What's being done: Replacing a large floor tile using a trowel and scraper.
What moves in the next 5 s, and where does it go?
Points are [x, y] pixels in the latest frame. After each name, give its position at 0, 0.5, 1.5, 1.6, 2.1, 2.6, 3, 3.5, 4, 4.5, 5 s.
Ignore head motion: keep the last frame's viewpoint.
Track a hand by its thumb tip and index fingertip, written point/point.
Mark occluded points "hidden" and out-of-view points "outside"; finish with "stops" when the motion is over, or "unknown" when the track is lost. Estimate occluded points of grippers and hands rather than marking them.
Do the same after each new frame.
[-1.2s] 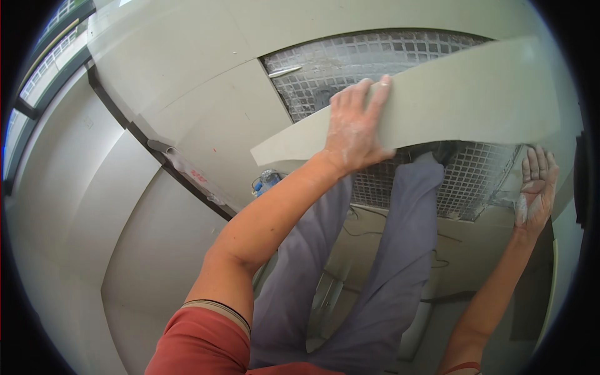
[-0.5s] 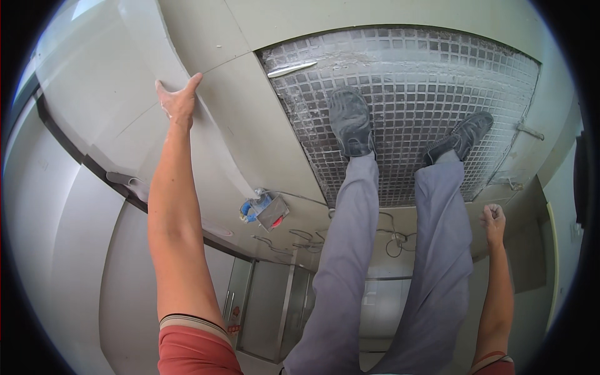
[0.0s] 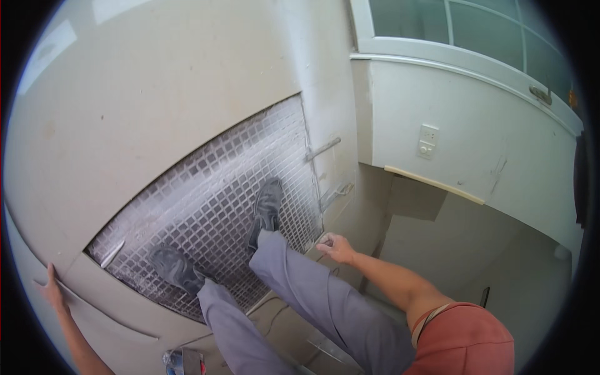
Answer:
beige tile offcut with curved edge: [64, 298] [59, 287] [55, 293] stops
large glossy beige floor tile: [145, 89] [145, 89] [115, 40] [116, 40] [121, 62] [120, 62] [129, 60] [118, 55] [115, 55] [116, 55] [121, 46]
left hand: [46, 263]/[33, 272] [64, 257]/[51, 271] [66, 247]/[72, 235] [66, 245]/[72, 233] [69, 246]/[72, 234] [69, 247]/[72, 236] [69, 244]/[73, 237] [68, 245]/[74, 240] [65, 244]/[73, 241] [65, 244]/[73, 240] [63, 242]/[68, 237]
right hand: [321, 246]/[325, 244] [284, 172]/[284, 171] [292, 76]/[286, 81] [294, 77]/[287, 79] [299, 77]/[289, 75] [295, 79]/[286, 77] [301, 80]/[288, 76] [297, 82]/[286, 77] [295, 79]/[283, 75] [298, 81]/[286, 77] [299, 83]/[287, 79]

